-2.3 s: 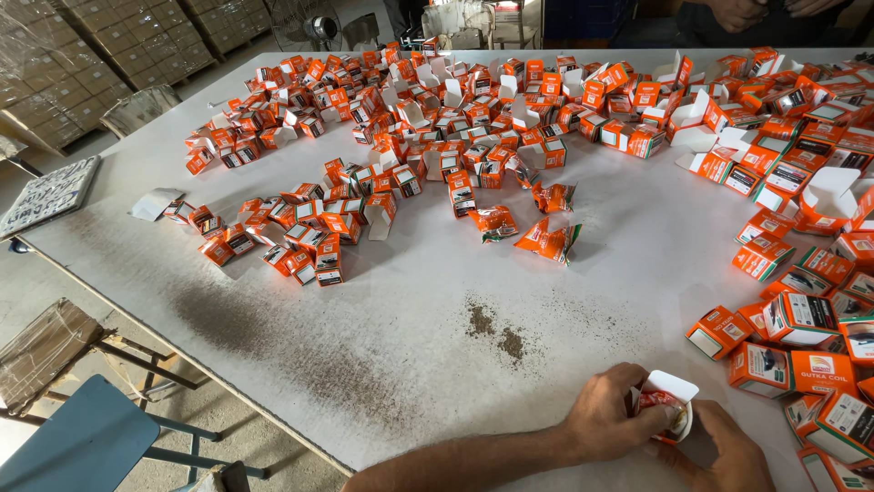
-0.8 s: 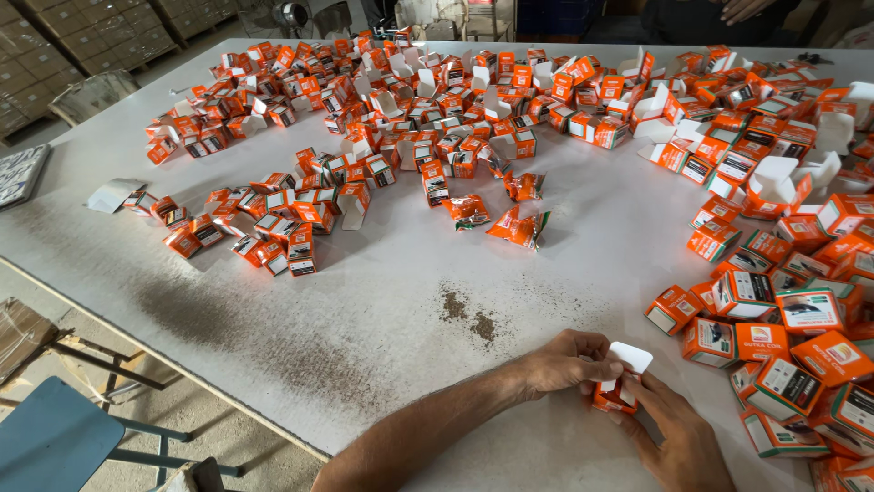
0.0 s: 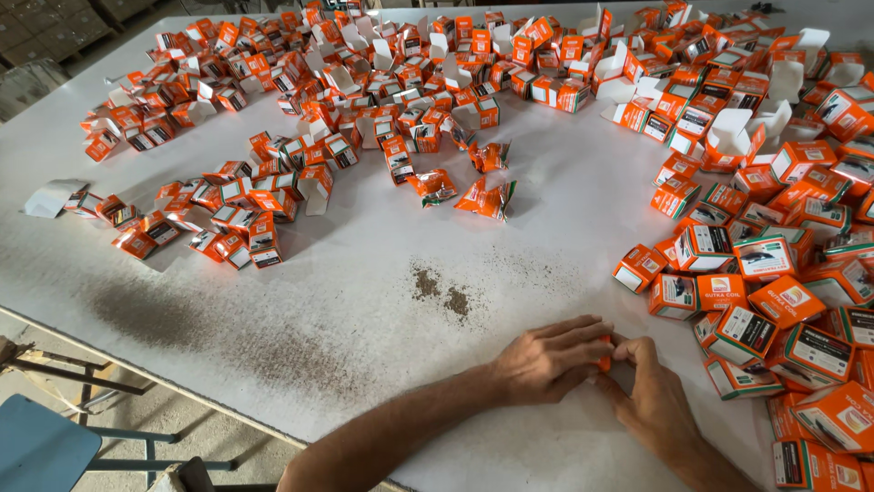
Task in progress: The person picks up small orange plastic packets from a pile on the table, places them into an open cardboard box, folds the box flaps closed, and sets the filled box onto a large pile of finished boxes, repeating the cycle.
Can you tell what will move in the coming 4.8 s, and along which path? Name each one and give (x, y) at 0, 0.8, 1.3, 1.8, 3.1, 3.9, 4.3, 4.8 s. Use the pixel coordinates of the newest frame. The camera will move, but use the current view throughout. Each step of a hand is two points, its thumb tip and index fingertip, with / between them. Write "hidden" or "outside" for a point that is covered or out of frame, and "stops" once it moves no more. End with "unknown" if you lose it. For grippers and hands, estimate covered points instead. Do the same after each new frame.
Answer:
small orange cardboard box: (602, 355) (596, 360) (825, 255) stops
small orange cardboard box: (397, 159) (397, 159) (397, 159) (393, 148) (593, 351) (621, 368) (592, 350) (593, 346)
orange plastic packet: (433, 186) (433, 186) (433, 186) (433, 186) (461, 207) (619, 360) (590, 363) (593, 349)
left hand: (594, 374)/(602, 349) (595, 386)/(584, 366) (521, 272)/(512, 247) (412, 146)/(389, 146) (486, 252)/(508, 209) (584, 371)/(591, 366) (576, 372)/(597, 350) (592, 345)/(591, 332)
right hand: (595, 378)/(622, 352) (602, 385)/(605, 352) (614, 354)/(634, 312) (569, 390)/(574, 339) (580, 374)/(606, 332) (589, 383)/(594, 346) stops

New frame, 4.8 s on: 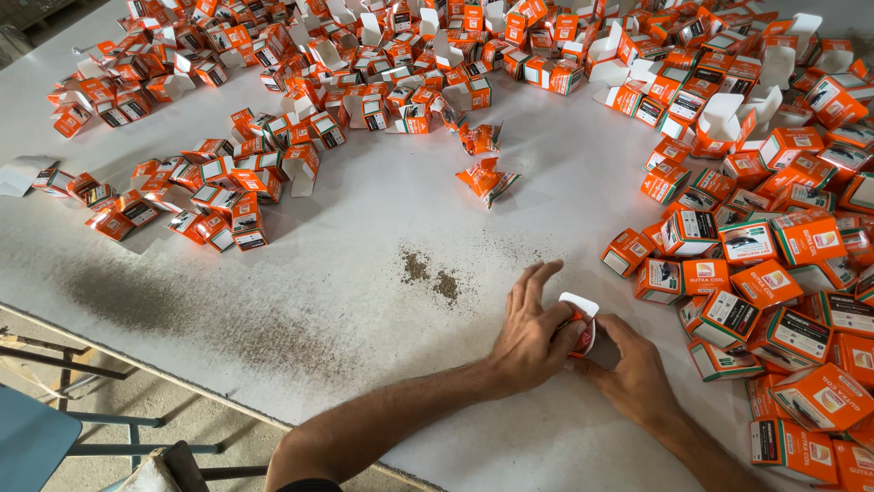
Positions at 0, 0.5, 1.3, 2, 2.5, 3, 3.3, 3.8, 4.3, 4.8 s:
small orange cardboard box: (579, 329) (577, 323) (569, 328) (578, 338) (574, 341) (706, 261) (691, 275) (666, 322) stops
small orange cardboard box: (247, 221) (247, 221) (247, 221) (247, 221) (247, 221) (247, 221) (258, 214) (592, 324) (599, 307) (600, 326)
orange plastic packet: (486, 180) (486, 180) (486, 180) (486, 180) (486, 180) (486, 180) (486, 180) (486, 180) (487, 191) (582, 330)
left hand: (578, 329)/(577, 316) (569, 320)/(567, 296) (575, 317)/(572, 317) (566, 354)/(581, 336) (561, 360)/(566, 355) (372, 226)/(343, 196) (274, 214)/(250, 212) (539, 305)/(542, 288) (499, 207)/(511, 182) (560, 333)/(573, 328)
right hand: (570, 363)/(585, 325) (568, 358)/(601, 308) (568, 356)/(585, 327) (575, 359)/(605, 326) (569, 363)/(597, 330) (658, 306)/(687, 269) (590, 340)/(605, 309) (589, 338)/(604, 307) (587, 333)/(610, 292) (584, 351)/(591, 319)

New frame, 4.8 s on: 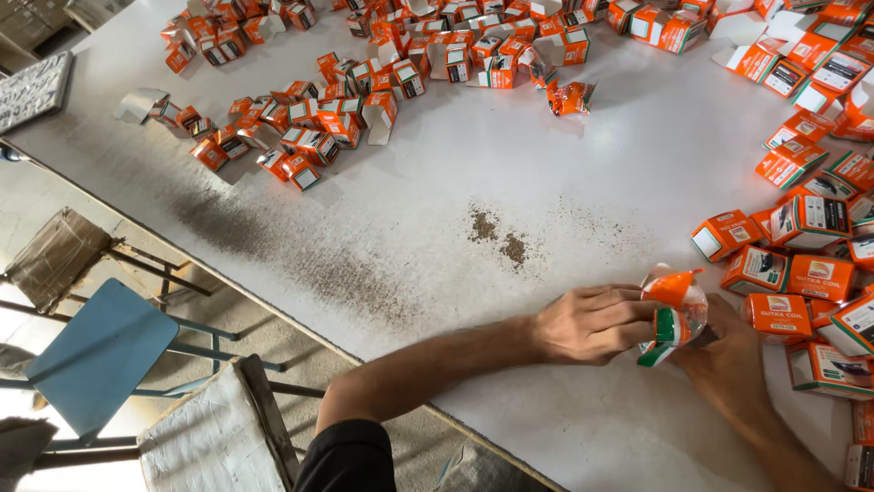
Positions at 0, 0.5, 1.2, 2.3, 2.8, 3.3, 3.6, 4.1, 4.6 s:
small orange cardboard box: (681, 314) (666, 298) (661, 300) (663, 311) (660, 312) (723, 305) hidden hidden hidden
left hand: (634, 314)/(653, 310) (659, 325)/(656, 290) (660, 298)/(650, 288) (654, 329)/(668, 304) (637, 333)/(650, 322) (653, 396)/(665, 364) outside/(671, 488) (491, 373)/(484, 361) (461, 272)/(389, 207)
right hand: (655, 338)/(670, 306) (649, 335)/(669, 296) (649, 335)/(681, 287) (652, 334)/(690, 311) (647, 332)/(683, 301) (717, 324)/(720, 275) (853, 303)/outside (570, 377)/(604, 300) (483, 304)/(574, 213)

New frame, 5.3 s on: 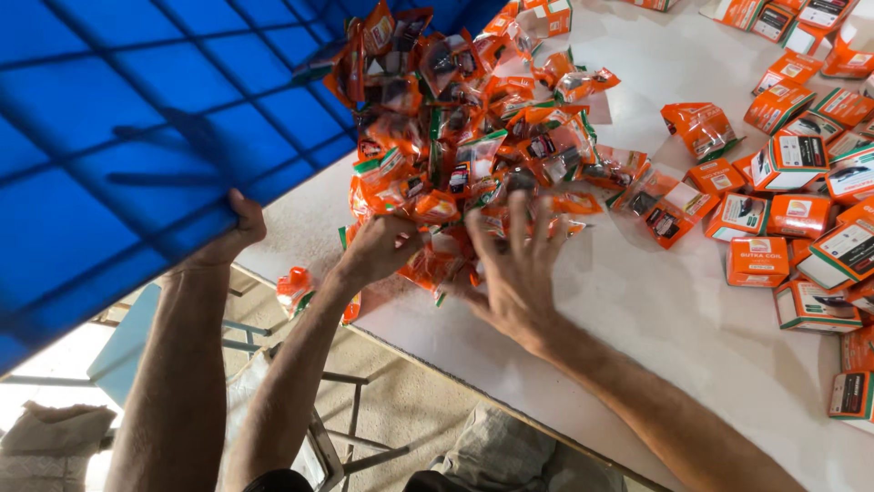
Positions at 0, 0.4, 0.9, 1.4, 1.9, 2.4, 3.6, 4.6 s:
heap of orange plastic packets: (471, 157) (473, 155) (507, 136) (507, 132) (510, 122) (516, 134) (501, 128) (501, 128)
bunch of open orange boxes: (305, 121) (305, 121) (305, 121) (302, 126) (370, 102) (430, 43) hidden hidden
small orange cardboard box: hidden hidden hidden hidden hidden hidden (596, 132) (626, 254)
left hand: (428, 242)/(419, 237) (338, 270)/(300, 252) (464, 175)/(430, 142) (224, 144)/(229, 144) (315, 80)/(319, 66) (484, 15)/outside (579, 96)/(585, 73) (573, 222)/(591, 183)
right hand: (445, 287)/(476, 216) (429, 307)/(429, 233) (475, 261)/(483, 194) (504, 270)/(519, 212) (507, 274)/(520, 218) (510, 289)/(522, 230) (542, 247)/(575, 186) (624, 303)/(663, 259)

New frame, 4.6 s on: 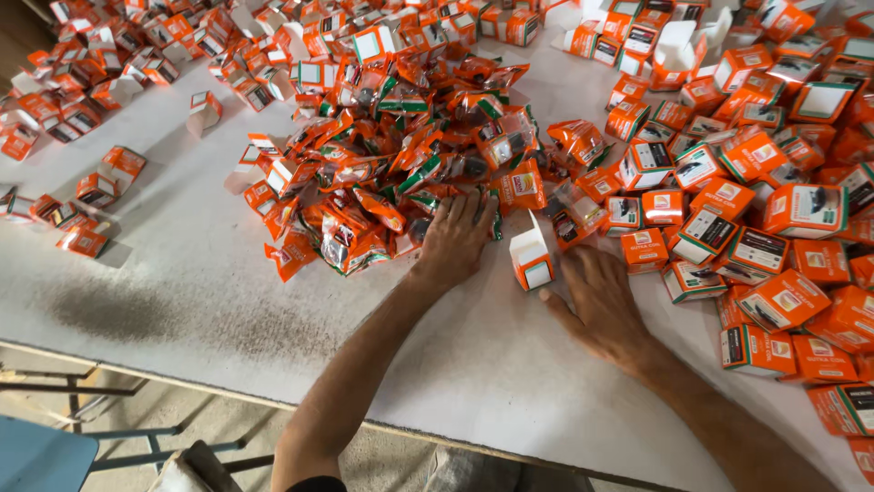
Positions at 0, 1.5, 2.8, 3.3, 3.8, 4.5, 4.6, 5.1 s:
small orange cardboard box: (531, 257) (541, 268) (539, 287) (535, 288) (737, 156) hidden hidden hidden
orange plastic packet: (462, 208) (540, 276) hidden hidden hidden hidden hidden hidden
bunch of open orange boxes: (628, 41) (628, 41) (628, 41) (628, 41) (628, 41) (641, 26) (639, 30) (504, 36)
left hand: (480, 236)/(488, 198) (545, 283)/(534, 264) (530, 290)/(543, 266) (529, 309)/(538, 292) (517, 258)/(521, 224) (598, 90)/(572, 3) (606, 91)/(575, 7) (514, 60)/outside
right hand: (540, 301)/(562, 255) (544, 313)/(552, 271) (539, 312)/(553, 280) (537, 310)/(561, 276) (743, 207)/(753, 147) outside outside outside/(504, 23)

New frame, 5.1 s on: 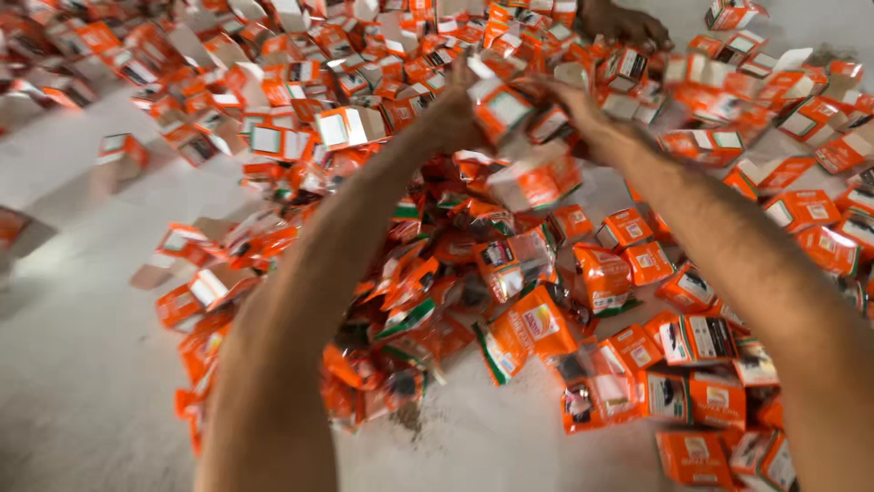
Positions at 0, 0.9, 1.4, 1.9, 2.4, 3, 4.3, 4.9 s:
bunch of open orange boxes: (519, 123) (425, 309) stops
small orange cardboard box: hidden hidden (596, 288) outside outside outside outside outside
orange plastic packet: (594, 394) (594, 394) (576, 377) (540, 427) outside outside hidden hidden
left hand: (524, 144)/(504, 56) (469, 353)/(470, 316) (545, 401)/(570, 388) (526, 400)/(541, 387) outside (545, 475)/(538, 442) outside/(547, 479) (450, 397)/(412, 359)
right hand: (535, 74)/(514, 96) (542, 270)/(514, 238) (578, 248)/(568, 217) outside/(614, 426) outside/(548, 440) outside/(547, 446) (544, 491)/(568, 453) (641, 465)/(663, 449)

